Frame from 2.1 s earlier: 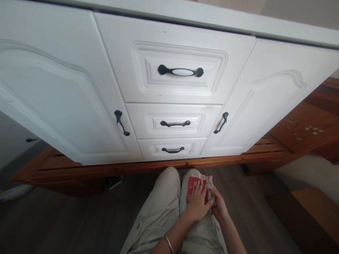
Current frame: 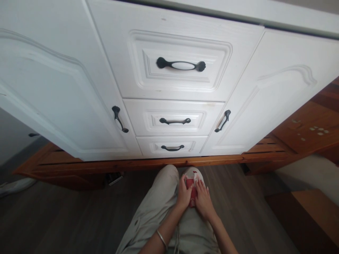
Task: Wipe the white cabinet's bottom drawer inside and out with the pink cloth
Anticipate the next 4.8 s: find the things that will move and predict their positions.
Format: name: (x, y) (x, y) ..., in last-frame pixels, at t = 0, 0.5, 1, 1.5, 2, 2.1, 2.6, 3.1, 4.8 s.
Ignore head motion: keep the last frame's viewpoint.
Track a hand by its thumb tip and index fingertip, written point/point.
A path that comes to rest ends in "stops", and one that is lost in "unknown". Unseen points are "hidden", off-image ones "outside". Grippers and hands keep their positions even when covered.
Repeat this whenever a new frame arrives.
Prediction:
pink patterned cloth: (192, 189) (193, 183) (210, 190) (227, 179) (203, 153) (185, 153) (156, 143) (154, 144) (182, 163)
white drawer with black handle: (172, 146) (172, 146) (173, 147) (174, 164) (174, 182) (171, 183) stops
left hand: (189, 187)/(186, 175) (184, 168)/(184, 164) (177, 156)/(177, 151) (177, 183)/(180, 172) (185, 207)/(186, 197) unknown
right hand: (196, 195)/(194, 180) (193, 194)/(194, 180) (214, 189)/(210, 188) (238, 184)/(229, 176) (208, 152)/(204, 149) (186, 151)/(184, 152) (161, 149)/(154, 138) (154, 146)/(155, 140) (189, 161)/(184, 160)

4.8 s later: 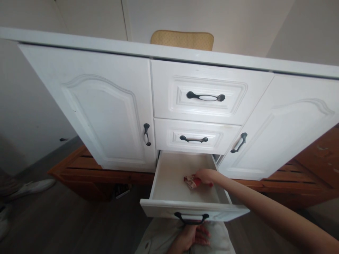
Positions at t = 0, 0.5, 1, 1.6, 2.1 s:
pink patterned cloth: (196, 182) (186, 180) (165, 165) (165, 195) (206, 199)
right hand: (204, 181)/(199, 179) (191, 178)/(187, 179) (165, 164)/(165, 164) (168, 199)/(165, 199) (216, 203)/(213, 205)

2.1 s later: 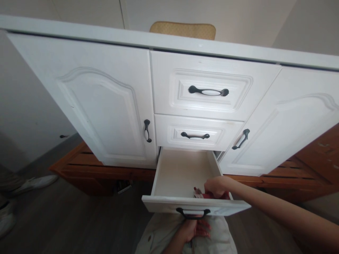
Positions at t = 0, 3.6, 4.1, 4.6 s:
pink patterned cloth: (208, 195) (261, 168) (264, 182) (268, 195)
left hand: (201, 211)/(208, 220) (190, 224)/(193, 218) (188, 212)/(186, 220) unknown
right hand: (217, 198)/(214, 201) (261, 169)/(254, 165) unknown

